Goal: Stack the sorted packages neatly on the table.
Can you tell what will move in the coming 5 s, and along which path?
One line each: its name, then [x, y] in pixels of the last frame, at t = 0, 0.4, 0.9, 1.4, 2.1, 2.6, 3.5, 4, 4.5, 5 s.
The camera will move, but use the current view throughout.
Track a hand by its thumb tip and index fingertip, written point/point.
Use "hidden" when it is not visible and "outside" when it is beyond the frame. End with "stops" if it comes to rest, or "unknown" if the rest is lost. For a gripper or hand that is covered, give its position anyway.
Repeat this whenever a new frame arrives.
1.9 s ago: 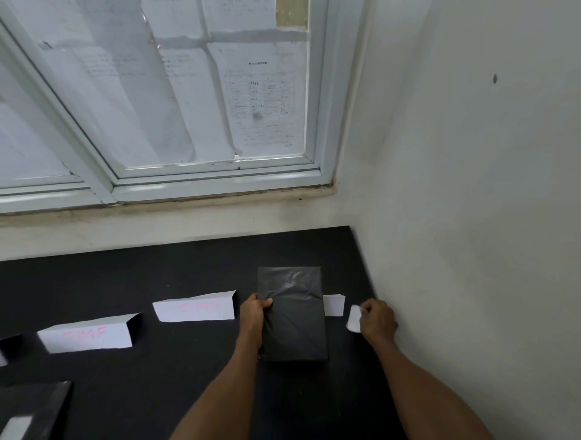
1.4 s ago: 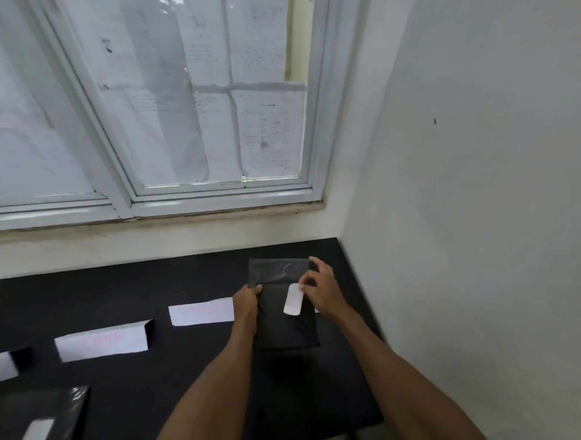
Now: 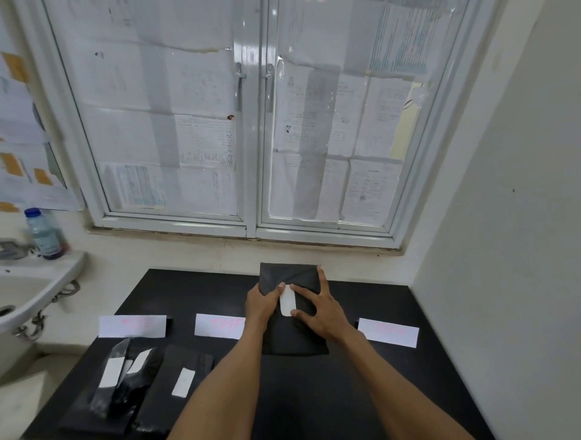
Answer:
flat black wrapped package: [292, 309] [284, 318] [267, 357] [241, 384] [242, 383] [239, 387] [239, 387] [235, 383] [242, 355] [252, 284]
white label sticker: [288, 300] [280, 309] [264, 348] [235, 381] [236, 376] [234, 378] [234, 378] [232, 374] [237, 355] [249, 283]
left hand: [285, 284]/[277, 284] [272, 323]/[257, 281] [253, 360]/[239, 318] [225, 381]/[224, 352] [231, 373]/[236, 352] [250, 321]/[241, 313] [223, 362]/[235, 356] [223, 375]/[235, 357] [234, 341]/[237, 332] [233, 279]/[234, 282]
right hand: [291, 313]/[290, 285] [284, 325]/[283, 291] [280, 361]/[289, 330] [249, 379]/[267, 363] [245, 375]/[267, 356] [265, 339]/[284, 323] [251, 370]/[259, 364] [250, 363]/[254, 365] [259, 339]/[257, 330] [259, 278]/[297, 269]

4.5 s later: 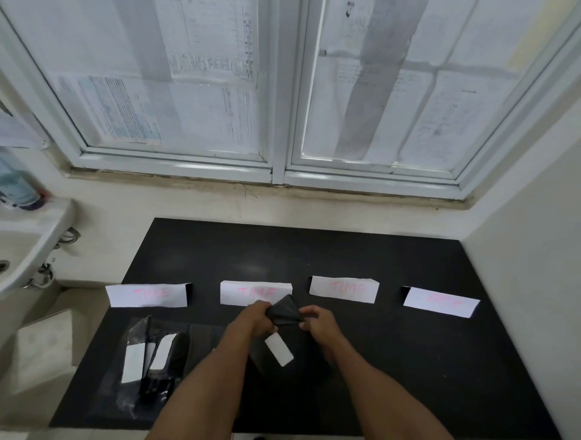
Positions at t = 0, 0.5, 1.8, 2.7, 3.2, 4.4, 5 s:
flat black wrapped package: [285, 347] [298, 273] [245, 242] [177, 247] stops
white label sticker: [280, 348] [295, 273] [241, 241] [170, 247] stops
small black box package: [168, 354] [168, 354] hidden hidden hidden [168, 368] [223, 335]
left hand: [274, 330]/[274, 315] [272, 268]/[272, 266] [231, 231]/[216, 221] [158, 240]/[142, 233] [152, 251]/[141, 230] [179, 391]/[170, 344] [219, 330]/[212, 321]
right hand: [304, 329]/[300, 315] [312, 273]/[358, 250] [254, 247]/[252, 229] [187, 250]/[188, 235] [189, 259]/[179, 242] [203, 374]/[208, 354] [235, 338]/[237, 313]

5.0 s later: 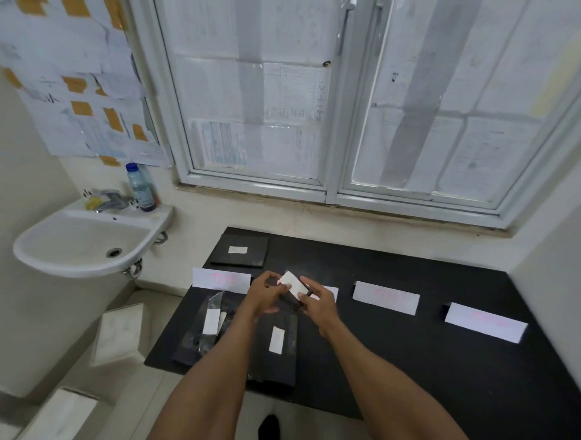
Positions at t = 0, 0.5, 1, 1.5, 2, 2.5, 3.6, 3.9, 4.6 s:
small black box package: [292, 288] [317, 277] [346, 240] [441, 250] [481, 266] [478, 269] [458, 273] stops
flat black glossy package: [274, 347] [274, 347] hidden hidden hidden hidden [275, 349] [273, 349] [291, 286]
left hand: [288, 287]/[283, 282] [304, 268]/[304, 270] [336, 240]/[337, 239] [429, 251]/[427, 251] [467, 266]/[463, 266] [467, 273]/[465, 274] [261, 308]/[259, 301] [260, 309]/[256, 301] [262, 278]/[263, 273]
right hand: [299, 296]/[300, 280] [319, 287]/[329, 267] [349, 255]/[362, 240] [452, 254]/[459, 253] [490, 274]/[487, 268] [484, 277]/[484, 271] [291, 311]/[298, 318] [273, 333]/[290, 331] [297, 291]/[318, 279]

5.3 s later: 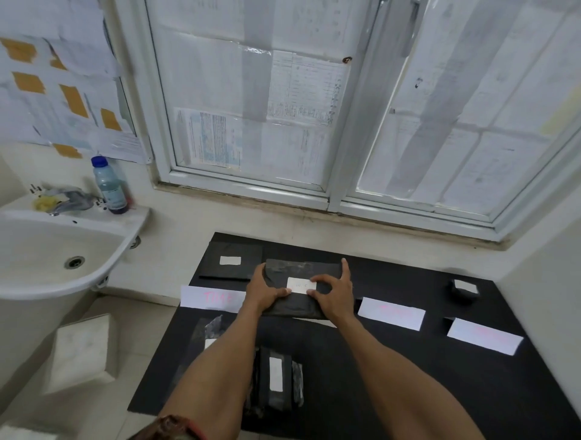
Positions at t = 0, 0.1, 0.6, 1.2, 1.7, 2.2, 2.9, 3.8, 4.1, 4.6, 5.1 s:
flat black glossy package: [300, 289] [296, 285] [271, 277] [234, 264] [232, 258] stops
narrow plastic-wrapped package: [212, 337] [212, 337] [212, 337] [212, 337] [212, 337] [212, 337] [213, 356] [263, 292] [294, 283] [311, 271] [315, 260]
left hand: [291, 291]/[267, 266] [285, 292]/[261, 259] [255, 276]/[237, 251] [217, 255]/[210, 249] [211, 251]/[210, 242] [215, 289]/[211, 279] [209, 342]/[208, 346] [251, 293]/[240, 252] [285, 287]/[294, 272] [297, 276]/[304, 259] [301, 261]/[307, 252]
right hand: [308, 293]/[310, 283] [304, 292]/[307, 282] [283, 278]/[284, 270] [253, 259]/[256, 250] [251, 257]/[250, 245] [242, 293]/[240, 285] [221, 363]/[220, 358] [264, 307]/[270, 290] [296, 293]/[299, 278] [315, 279]/[317, 264] [324, 266]/[323, 255]

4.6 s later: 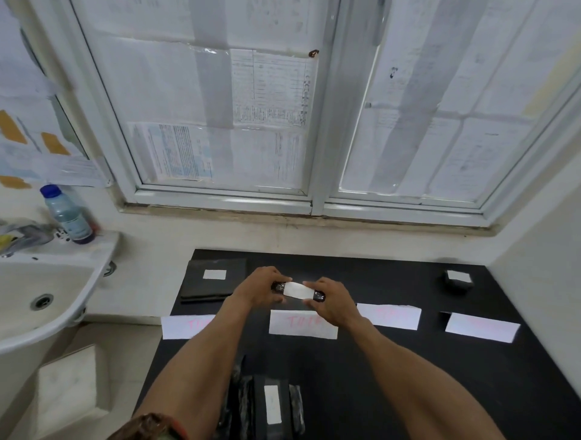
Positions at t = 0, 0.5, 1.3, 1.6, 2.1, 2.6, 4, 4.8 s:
narrow plastic-wrapped package: [299, 291] [301, 279] [299, 289] stops
medium black rectangular package: [272, 406] [272, 406] [272, 406] [272, 406] [272, 406] [274, 407] [307, 275] [300, 265]
left hand: [284, 299]/[290, 278] [288, 277]/[293, 266] [289, 286]/[290, 272] [274, 290]/[274, 274] [252, 358]/[248, 356] [264, 397]/[255, 379] [287, 269]/[292, 269] [293, 258]/[292, 264]
right hand: [304, 300]/[304, 281] [312, 280]/[310, 266] [308, 285]/[311, 270] [304, 283]/[310, 266] [286, 351]/[289, 337] [277, 411]/[281, 418] [332, 284]/[329, 276] [321, 267]/[317, 261]

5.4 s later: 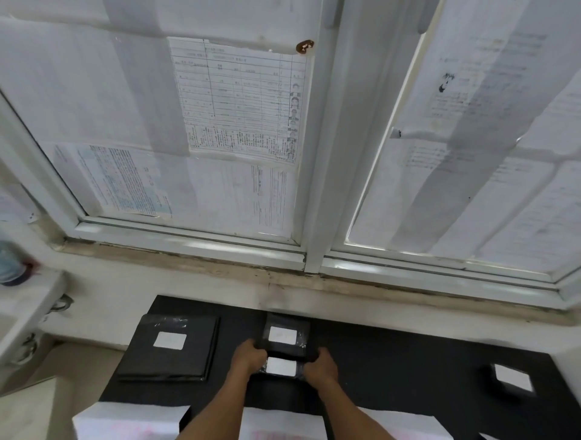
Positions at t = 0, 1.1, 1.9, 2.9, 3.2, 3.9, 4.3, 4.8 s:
narrow plastic-wrapped package: [281, 367] [288, 333] stops
crinkled black plastic package: hidden hidden outside outside outside [278, 392] [277, 380] [279, 378]
left hand: [259, 358]/[260, 347] [262, 343]/[262, 322] outside outside outside [260, 394]/[248, 396] [258, 383]/[252, 386] [268, 326]/[261, 325]
right hand: [306, 368]/[319, 349] [312, 347]/[319, 331] outside outside outside [293, 408]/[295, 378] [294, 393]/[292, 376] [305, 338]/[326, 325]

